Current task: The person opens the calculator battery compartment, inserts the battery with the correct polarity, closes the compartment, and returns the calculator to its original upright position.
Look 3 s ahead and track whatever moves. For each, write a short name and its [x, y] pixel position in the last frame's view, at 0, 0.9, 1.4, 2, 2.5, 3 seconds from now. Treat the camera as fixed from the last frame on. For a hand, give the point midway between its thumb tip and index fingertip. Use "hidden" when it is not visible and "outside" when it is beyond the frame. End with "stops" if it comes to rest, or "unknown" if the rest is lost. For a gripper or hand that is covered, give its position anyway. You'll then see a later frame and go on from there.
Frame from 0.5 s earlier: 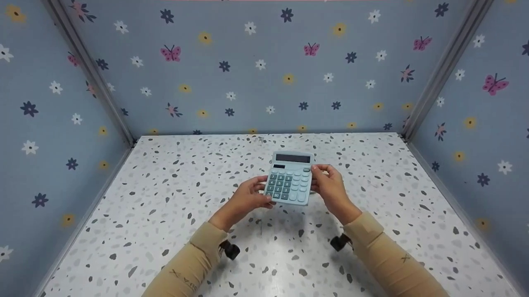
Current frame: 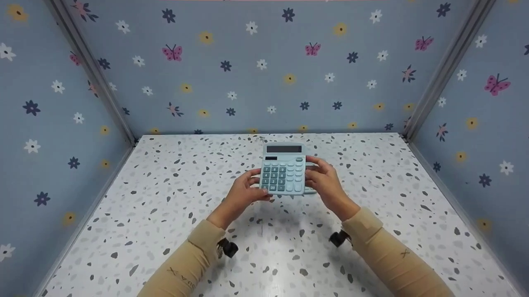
light blue calculator: [283, 169] [269, 154] [261, 153] [255, 162] [252, 170] [252, 176]
left hand: [261, 176] [248, 161] [241, 161] [235, 168] [232, 179] [231, 180]
right hand: [298, 160] [283, 154] [274, 154] [267, 165] [264, 174] [266, 176]

